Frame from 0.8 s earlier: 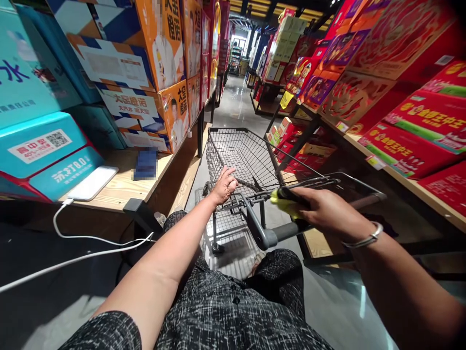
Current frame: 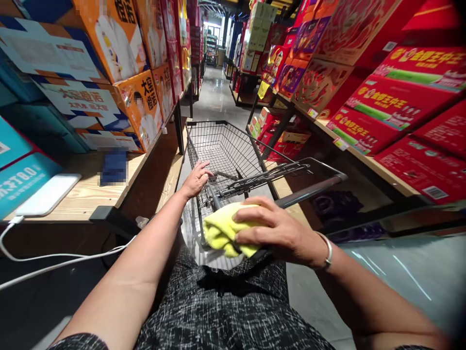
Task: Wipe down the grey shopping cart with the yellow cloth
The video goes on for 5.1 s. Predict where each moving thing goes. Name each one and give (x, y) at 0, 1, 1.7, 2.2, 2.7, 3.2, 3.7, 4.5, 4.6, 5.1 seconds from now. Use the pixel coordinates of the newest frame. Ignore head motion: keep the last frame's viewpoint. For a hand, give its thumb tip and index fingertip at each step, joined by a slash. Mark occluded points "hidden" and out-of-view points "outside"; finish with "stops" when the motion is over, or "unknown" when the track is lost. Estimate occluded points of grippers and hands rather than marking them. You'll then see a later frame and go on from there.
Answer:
grey shopping cart: (229, 170) (233, 170) (226, 160) (229, 149) (226, 149) (220, 151) (218, 155) (235, 163) (239, 165) (242, 177)
yellow cloth: (229, 229) (253, 197) (271, 171) (247, 178) (254, 161) (250, 163) (237, 166) (218, 173) (220, 174) (236, 168)
left hand: (208, 176)/(212, 178) (232, 227)/(240, 185) (219, 186)/(216, 161) (241, 193)/(241, 172) (269, 192)/(256, 183) (260, 190)/(248, 186) (228, 189)/(224, 185) (213, 179)/(213, 172) (216, 179)/(212, 169) (201, 167)/(196, 162)
right hand: (247, 237)/(233, 240) (269, 201)/(253, 196) (284, 181)/(276, 169) (261, 187)/(253, 176) (263, 170)/(258, 161) (259, 171)/(254, 166) (248, 178)/(241, 171) (227, 183)/(216, 170) (227, 182)/(215, 169) (246, 174)/(239, 162)

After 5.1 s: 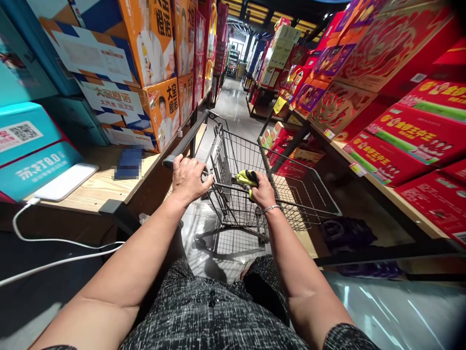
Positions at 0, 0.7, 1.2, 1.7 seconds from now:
grey shopping cart: (251, 190) (248, 196) (242, 195) (244, 187)
yellow cloth: (246, 180) (230, 177) (224, 147) (217, 191)
left hand: (212, 175)/(208, 169) (196, 154)/(194, 140) (198, 144)/(189, 123) (199, 138)/(191, 117)
right hand: (255, 187)/(249, 173) (230, 181)/(232, 171) (226, 153)/(226, 140) (222, 191)/(219, 193)

